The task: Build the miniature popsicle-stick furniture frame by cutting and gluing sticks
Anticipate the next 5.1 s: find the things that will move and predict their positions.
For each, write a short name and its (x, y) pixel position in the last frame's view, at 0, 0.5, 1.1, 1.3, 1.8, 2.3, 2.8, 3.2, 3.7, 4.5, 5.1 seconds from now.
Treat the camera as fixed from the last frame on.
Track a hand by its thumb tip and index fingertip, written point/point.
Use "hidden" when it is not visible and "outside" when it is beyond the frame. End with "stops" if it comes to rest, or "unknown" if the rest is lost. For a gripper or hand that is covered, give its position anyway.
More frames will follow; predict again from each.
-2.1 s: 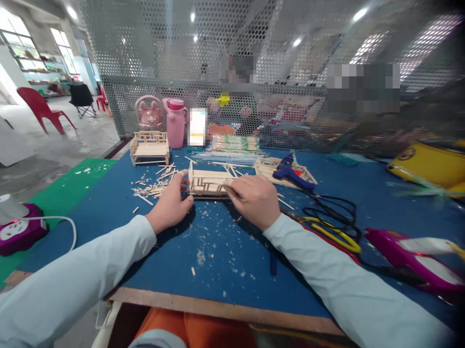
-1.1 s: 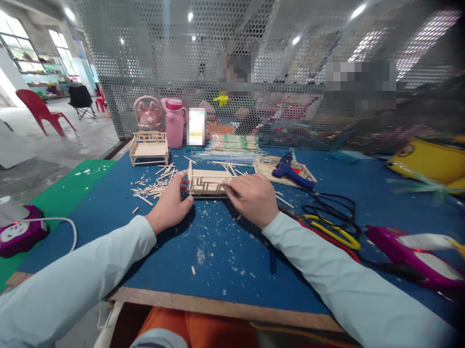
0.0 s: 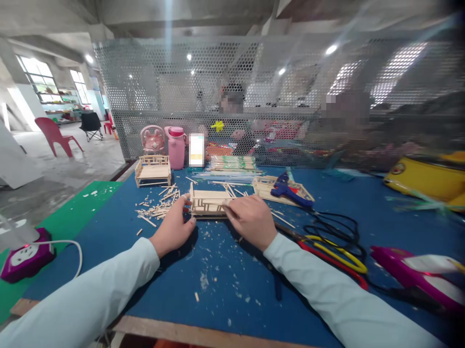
blue-handled cutting pliers: (277, 276) (277, 276) (277, 276) (277, 276) (277, 276) (276, 256) (325, 250) (267, 236) (266, 241) (243, 247) (240, 246)
short wooden stick: (221, 206) (220, 206) (220, 213) (219, 224) (213, 218) (217, 228) (209, 224) (231, 249) (240, 270) (225, 229) (224, 232)
left hand: (194, 219)/(193, 198) (194, 219)/(192, 198) (194, 213)/(195, 213) (211, 228)/(208, 239) (213, 232)/(210, 240) (223, 241)/(215, 248) (221, 230)/(213, 235) (238, 263)/(229, 271) (249, 280)/(236, 287) (227, 241)/(216, 255) (228, 243)/(218, 253)
right hand: (225, 206)/(228, 212) (225, 206)/(226, 211) (233, 210)/(232, 214) (232, 219)/(227, 222) (280, 232)/(280, 235) (269, 257)/(286, 275) (304, 268)/(316, 237) (278, 258)/(275, 257) (251, 296)/(227, 229) (267, 276)/(233, 233) (264, 274)/(232, 235)

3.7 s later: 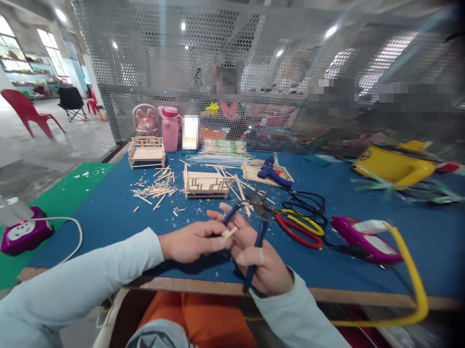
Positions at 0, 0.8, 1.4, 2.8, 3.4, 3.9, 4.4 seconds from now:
blue-handled cutting pliers: (253, 211) (232, 218) (229, 217) (226, 203) (256, 226) (253, 231) (265, 214)
short wooden stick: (230, 233) (218, 202) (217, 205) (212, 195) hidden hidden hidden
short wooden stick: hidden hidden hidden hidden (164, 191) (175, 185) (189, 177)
left hand: (237, 239)/(226, 247) (220, 212)/(210, 224) (220, 213)/(211, 223) (211, 205)/(198, 222) (167, 194)/(155, 201) (161, 199)/(157, 202) (190, 176)/(194, 176)
right hand: (237, 253)/(219, 203) (251, 240)/(224, 208) (249, 238)/(223, 209) (244, 218)/(226, 198) (271, 242)/(255, 216) (267, 245)/(250, 218) (265, 230)/(250, 199)

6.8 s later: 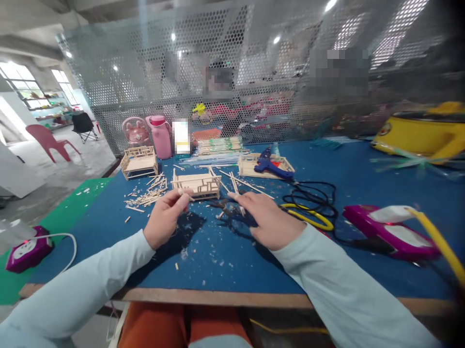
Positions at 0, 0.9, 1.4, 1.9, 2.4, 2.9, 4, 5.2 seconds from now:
blue-handled cutting pliers: (233, 208) (223, 205) (223, 206) (222, 208) (219, 205) (255, 208) (235, 216) (213, 226)
short wooden stick: (187, 192) (196, 193) (199, 200) (197, 205) (193, 202) (189, 200) (205, 214) (194, 184)
left hand: (192, 197)/(195, 196) (199, 195)/(197, 194) (204, 200)/(201, 199) (205, 206)/(205, 215) (201, 201)/(190, 225) (192, 193)/(185, 217) (207, 221)/(199, 237) (188, 194)/(184, 163)
right hand: (252, 227)/(228, 196) (229, 227)/(212, 195) (228, 227)/(210, 198) (231, 229)/(211, 200) (229, 226)/(221, 199) (254, 227)/(238, 203) (276, 261)/(278, 265) (198, 187)/(197, 187)

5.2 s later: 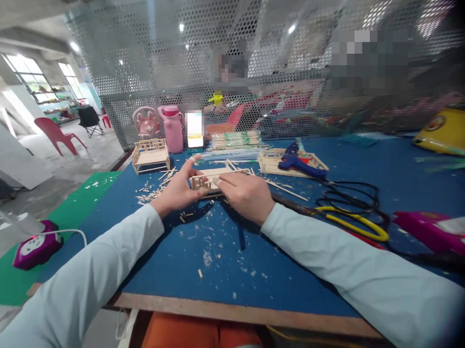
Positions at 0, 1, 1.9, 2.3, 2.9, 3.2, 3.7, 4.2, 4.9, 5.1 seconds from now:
blue-handled cutting pliers: (240, 232) (240, 232) (240, 232) (240, 232) (240, 232) (240, 232) (243, 231) (249, 227) stops
short wooden stick: (214, 181) (218, 175) (211, 180) (214, 179) (248, 169) (232, 184) (226, 181) (221, 179) (219, 179) (215, 191)
left hand: (208, 192)/(202, 157) (207, 182)/(203, 157) (207, 182)/(205, 162) (207, 182)/(206, 162) (207, 181)/(201, 159) (207, 182)/(202, 160) (207, 182)/(202, 160) (207, 183)/(203, 161) (182, 173)/(181, 154) (200, 184)/(203, 183)
right hand: (219, 184)/(217, 184) (228, 178)/(221, 177) (220, 183)/(217, 184) (220, 183)/(218, 184) (253, 169)/(248, 169) (232, 185)/(230, 186) (227, 218)/(238, 221) (226, 183)/(220, 182) (221, 183)/(221, 186) (224, 194)/(224, 197)

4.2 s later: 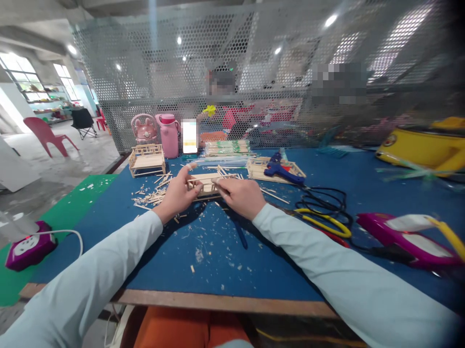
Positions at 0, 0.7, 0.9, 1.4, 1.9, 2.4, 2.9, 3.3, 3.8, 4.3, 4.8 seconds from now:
blue-handled cutting pliers: (236, 222) (236, 222) (236, 222) (236, 222) (246, 211) (260, 188) (265, 190) (239, 209) (236, 213) (238, 220) (233, 223)
short wooden stick: (214, 183) (212, 184) (208, 194) (220, 225) (222, 219) (238, 233) (238, 236) (216, 204) (215, 207) hidden hidden
left hand: (201, 186)/(197, 166) (178, 176)/(178, 160) (194, 186)/(198, 186) (221, 229)/(212, 241) (222, 221)/(216, 235) (238, 236)/(238, 246) (243, 237)/(236, 251) (225, 205)/(218, 222) (223, 207)/(217, 224) (223, 208)/(220, 235) (220, 209)/(208, 230)
right hand: (218, 187)/(213, 186) (214, 187)/(214, 189) (216, 196)/(216, 200) (227, 227)/(228, 232) (260, 227)/(261, 230) (292, 215)/(292, 236) (266, 252)/(235, 192) (265, 241)/(235, 200) (271, 242)/(235, 203) (260, 245)/(232, 211) (255, 241)/(234, 209)

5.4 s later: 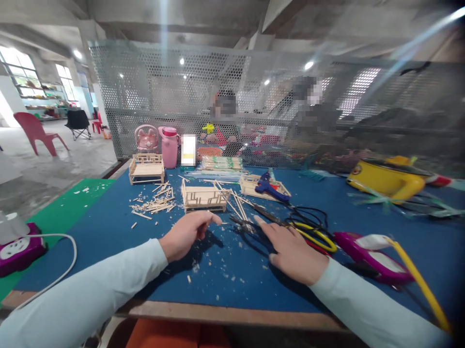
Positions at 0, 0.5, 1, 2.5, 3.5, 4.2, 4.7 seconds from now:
short wooden stick: (221, 222) (218, 219) (224, 225) (202, 197) (212, 196) (201, 195) (211, 199)
left hand: (213, 215)/(217, 225) (225, 216)/(226, 223) (228, 224)/(233, 251) (190, 203)/(184, 172) (198, 197)/(194, 178) (196, 201)/(193, 180) (189, 201)/(188, 185)
right hand: (275, 251)/(254, 220) (247, 245)/(250, 221) (223, 223)/(225, 243) (209, 200)/(208, 203) (216, 199)/(215, 202) (207, 199)/(204, 199) (209, 202)/(207, 201)

